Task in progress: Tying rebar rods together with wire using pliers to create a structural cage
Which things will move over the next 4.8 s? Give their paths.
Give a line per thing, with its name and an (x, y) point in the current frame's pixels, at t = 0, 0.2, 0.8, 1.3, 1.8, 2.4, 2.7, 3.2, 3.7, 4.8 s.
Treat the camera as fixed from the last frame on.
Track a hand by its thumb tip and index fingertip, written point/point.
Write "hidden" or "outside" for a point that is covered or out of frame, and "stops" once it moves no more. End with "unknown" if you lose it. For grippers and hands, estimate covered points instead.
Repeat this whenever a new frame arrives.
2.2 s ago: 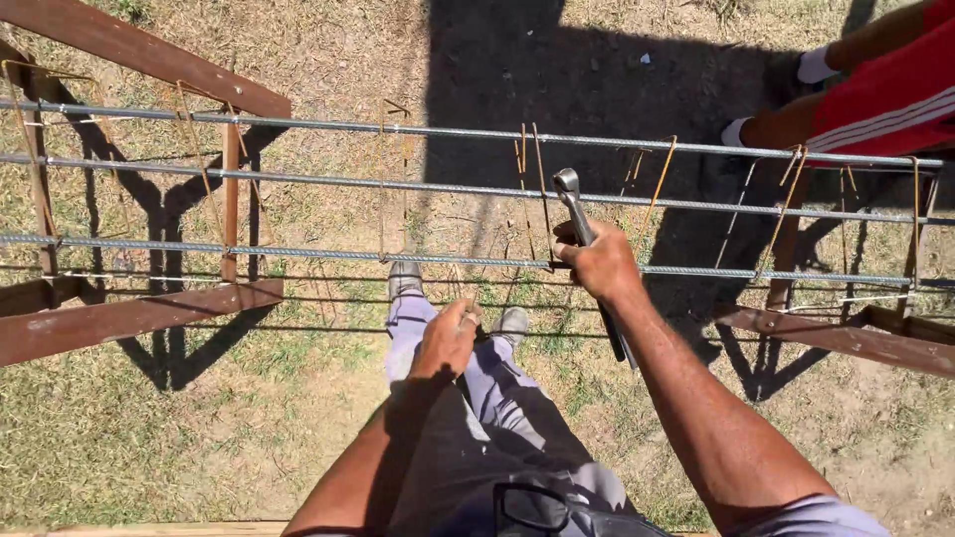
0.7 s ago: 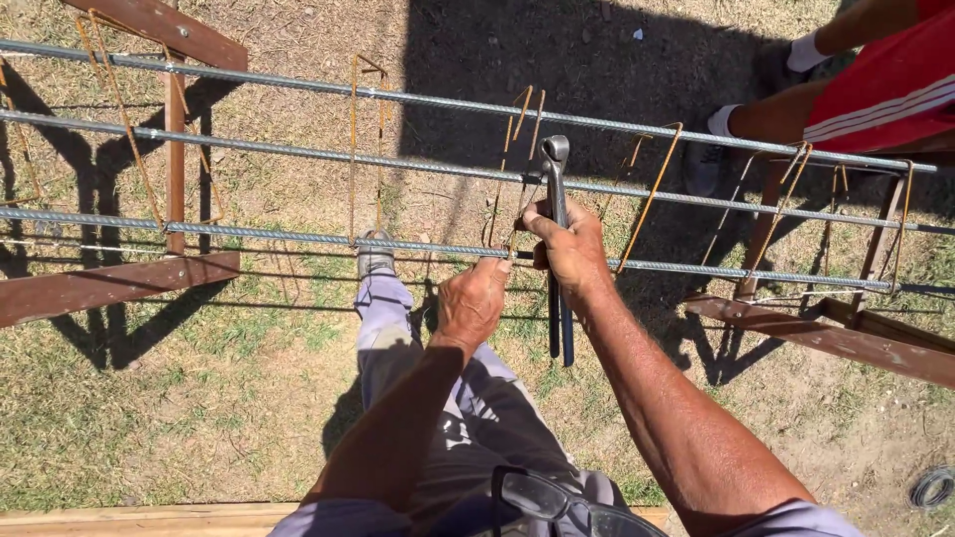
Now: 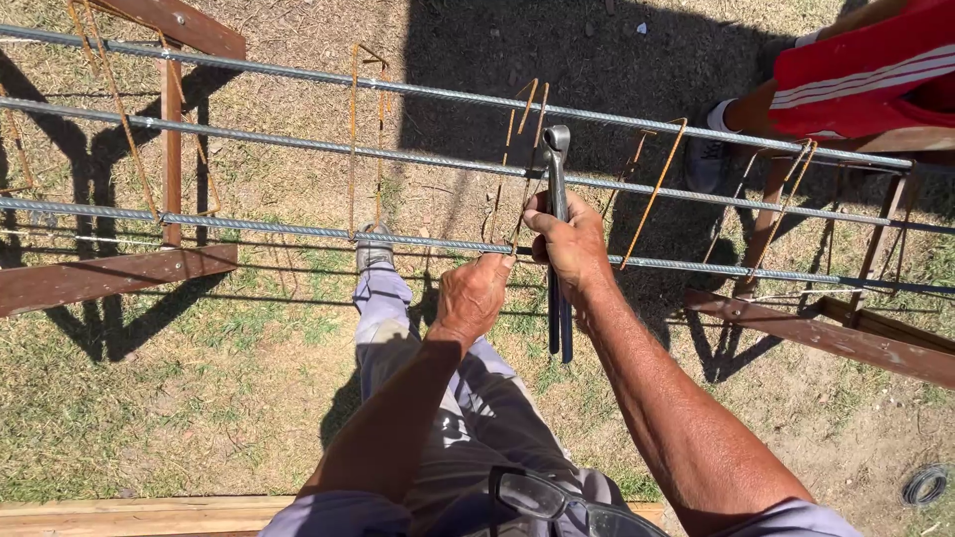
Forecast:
long-handled steel tying pliers: (558, 233) (560, 236) (546, 284) (560, 286) (552, 271) (545, 271) (547, 269) (546, 267) (544, 273) (523, 262)
thin tie wire: (512, 257) (511, 256) (504, 273) (510, 269) (509, 260) (512, 259) (512, 258) (514, 255) (500, 270) (492, 263)
left hand: (506, 257)/(502, 263) (509, 257)/(499, 271) (500, 265)/(489, 280) (499, 267)/(488, 279) (506, 259)/(490, 278) (507, 260)/(496, 279) (507, 256)/(494, 275) (507, 258)/(496, 272) (498, 271)/(499, 276) (492, 293)/(492, 302)
right hand: (523, 215)/(528, 208) (529, 219)/(527, 212) (518, 274)/(528, 275) (541, 281)/(552, 260) (515, 261)/(520, 267) (526, 249)/(531, 246) (531, 235)/(532, 231) (525, 236)/(517, 233) (498, 257)/(515, 252) (508, 256)/(516, 246)

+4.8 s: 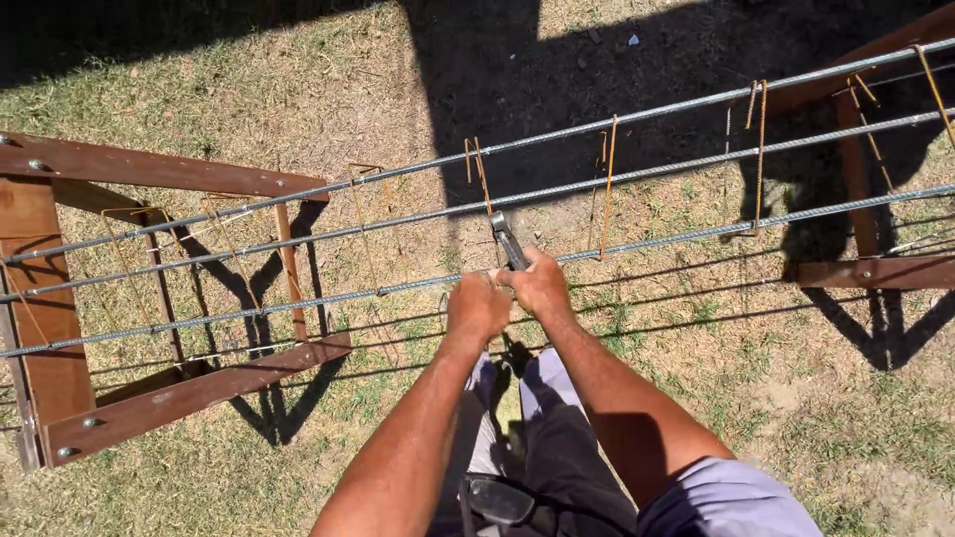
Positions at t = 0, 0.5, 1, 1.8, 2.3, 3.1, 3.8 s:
long-handled steel tying pliers: (524, 272) (526, 278) (580, 370) (525, 375) (514, 368) (504, 363) (505, 357)
thin tie wire: (494, 279) (491, 296) (483, 317) (477, 334) (477, 337) (476, 338) (513, 313)
left hand: (499, 303)/(501, 312) (498, 294)/(499, 291) (497, 291)/(505, 285) (501, 295)/(500, 287) (501, 292)/(503, 286) (501, 291)/(504, 285) (523, 311)/(497, 309)
right hand: (506, 270)/(516, 260) (489, 274)/(508, 253) (561, 401)/(562, 424) (504, 397)/(519, 371) (506, 390)/(512, 365) (490, 380)/(483, 397) (492, 424)/(511, 406)

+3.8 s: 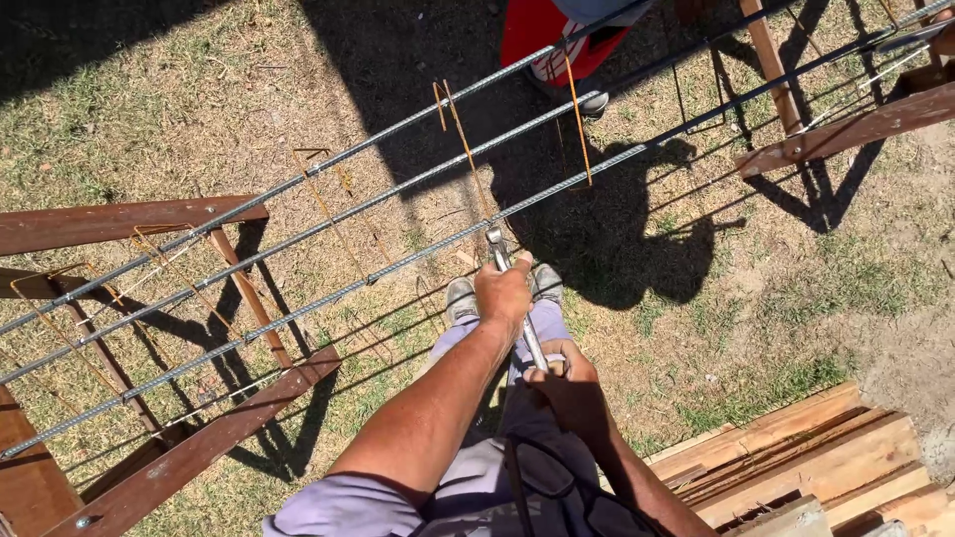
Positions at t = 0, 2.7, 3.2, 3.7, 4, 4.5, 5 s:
long-handled steel tying pliers: (519, 310) (504, 273) (498, 278) (526, 303) (534, 311) (526, 323) (563, 360)
thin tie wire: (515, 265) hidden hidden hidden hidden hidden (444, 265)
right hand: (527, 378)/(538, 356) (614, 315)/(615, 313) unknown

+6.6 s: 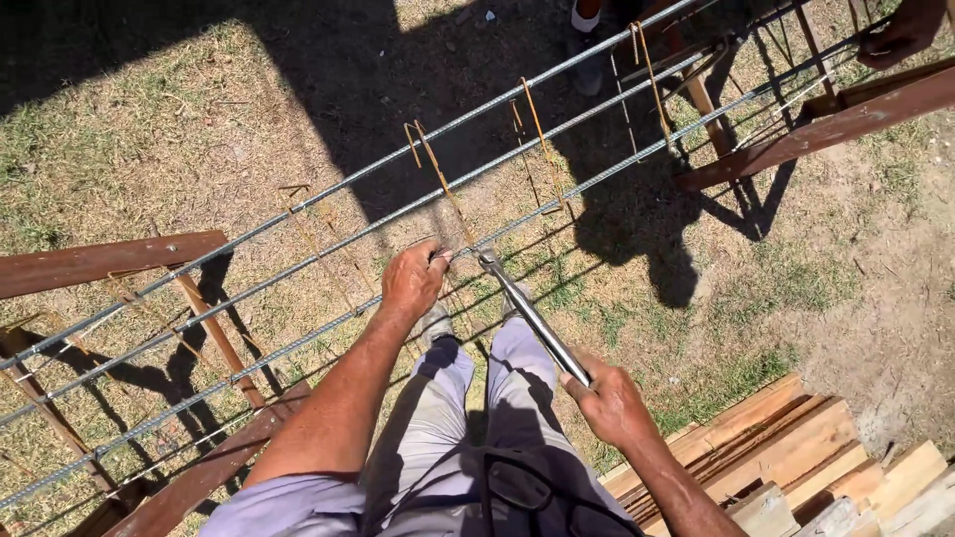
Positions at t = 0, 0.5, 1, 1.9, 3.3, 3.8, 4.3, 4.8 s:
long-handled steel tying pliers: (543, 331) (619, 356) (612, 255) (744, 269) (716, 194) (692, 159) (744, 135) (704, 163)
thin tie wire: (445, 255) (490, 259) (542, 286) (652, 290) (630, 266) (596, 251) (555, 156) (553, 146)
left hand: (444, 256)/(442, 247) (508, 265)/(492, 278) (531, 274)/(527, 271) (615, 334)/(557, 361) (620, 298)/(611, 303) (565, 271)/(569, 259) (561, 183)/(545, 178) (571, 170)/(564, 172)
right hand: (558, 376)/(565, 344) (588, 354)/(586, 359) (575, 249)/(571, 253) (727, 250)/(714, 253) (681, 196)/(679, 202) (669, 161)/(665, 170) (714, 137)/(722, 154) (669, 169)/(690, 181)

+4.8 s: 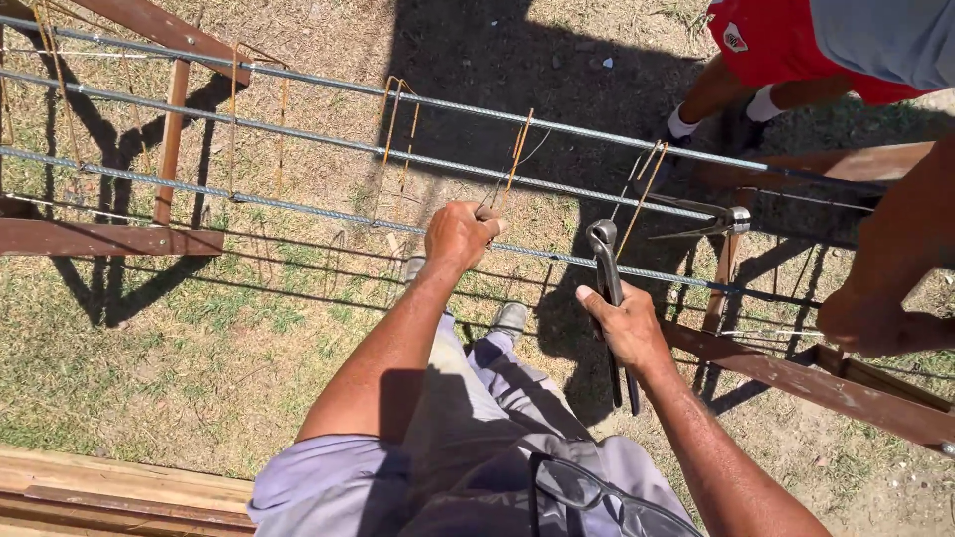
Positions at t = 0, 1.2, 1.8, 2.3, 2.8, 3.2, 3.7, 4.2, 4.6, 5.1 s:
long-handled steel tying pliers: (615, 309) (546, 261) (539, 256) (536, 254) (534, 241) (533, 263) (526, 271) (536, 262) (526, 251) (516, 262)
thin tie wire: (500, 191) (463, 274) (493, 259) (501, 250) (502, 248) (498, 256) (495, 265) (505, 259) (500, 249) (495, 247)
left hand: (498, 223)/(495, 220) (419, 310)/(415, 341) (478, 265)/(486, 242) (490, 256)/(499, 249) (493, 252)/(498, 251) (493, 258)/(489, 262) (488, 264)/(472, 284) (500, 251)/(482, 269) stops
right hand: (582, 290)/(593, 314) (516, 240)/(525, 238) (506, 241)/(514, 239) (501, 240)/(513, 238) (511, 214)/(513, 220) (496, 252)/(506, 254) (520, 280)/(519, 262) (519, 262)/(523, 255) (508, 237)/(507, 236) (509, 227)/(500, 231)

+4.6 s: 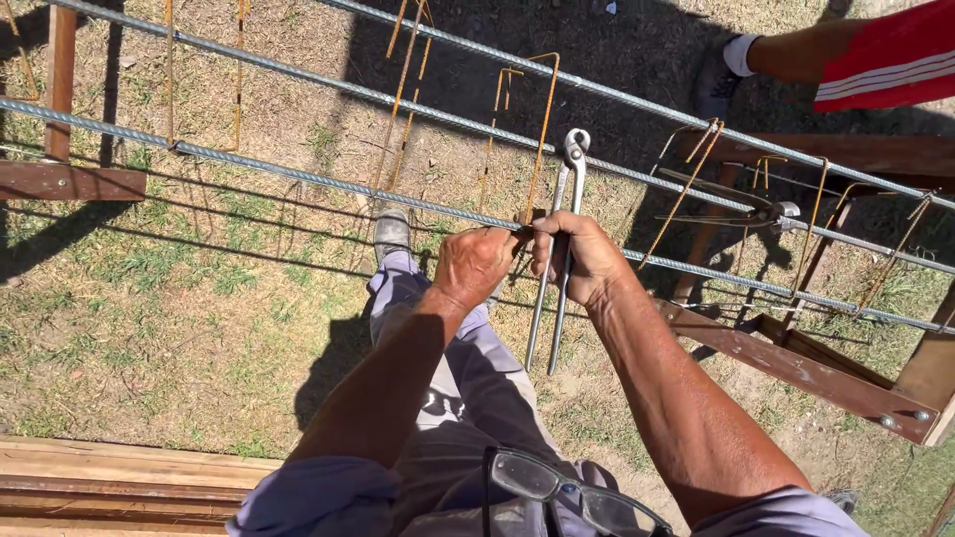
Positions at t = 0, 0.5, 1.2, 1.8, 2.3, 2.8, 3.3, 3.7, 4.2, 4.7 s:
long-handled steel tying pliers: (560, 243) (554, 260) (552, 257) (554, 261) (553, 254) (553, 253) (545, 251) (534, 246) (546, 255) (581, 279)
thin tie wire: (524, 236) (524, 237) (524, 243) (518, 247) (517, 244) (511, 240) (508, 242) (500, 258) (491, 278) (485, 290)
left hand: (515, 238)/(500, 253) (521, 232)/(499, 254) (518, 231)/(493, 253) (517, 242)/(499, 258) (507, 249)/(514, 249) (502, 255)/(502, 229) (521, 269)/(512, 254) (543, 262)/(538, 273) (515, 261)/(509, 257) (504, 267)/(512, 255)
right hand: (540, 226)/(536, 224) (550, 218)/(535, 220) (553, 210)/(532, 216) (521, 245)/(525, 226) (517, 239)/(530, 235) (519, 233)/(529, 236) (511, 233)/(530, 244) (509, 229)/(518, 231) (521, 233)/(528, 230) (562, 257)/(569, 245)

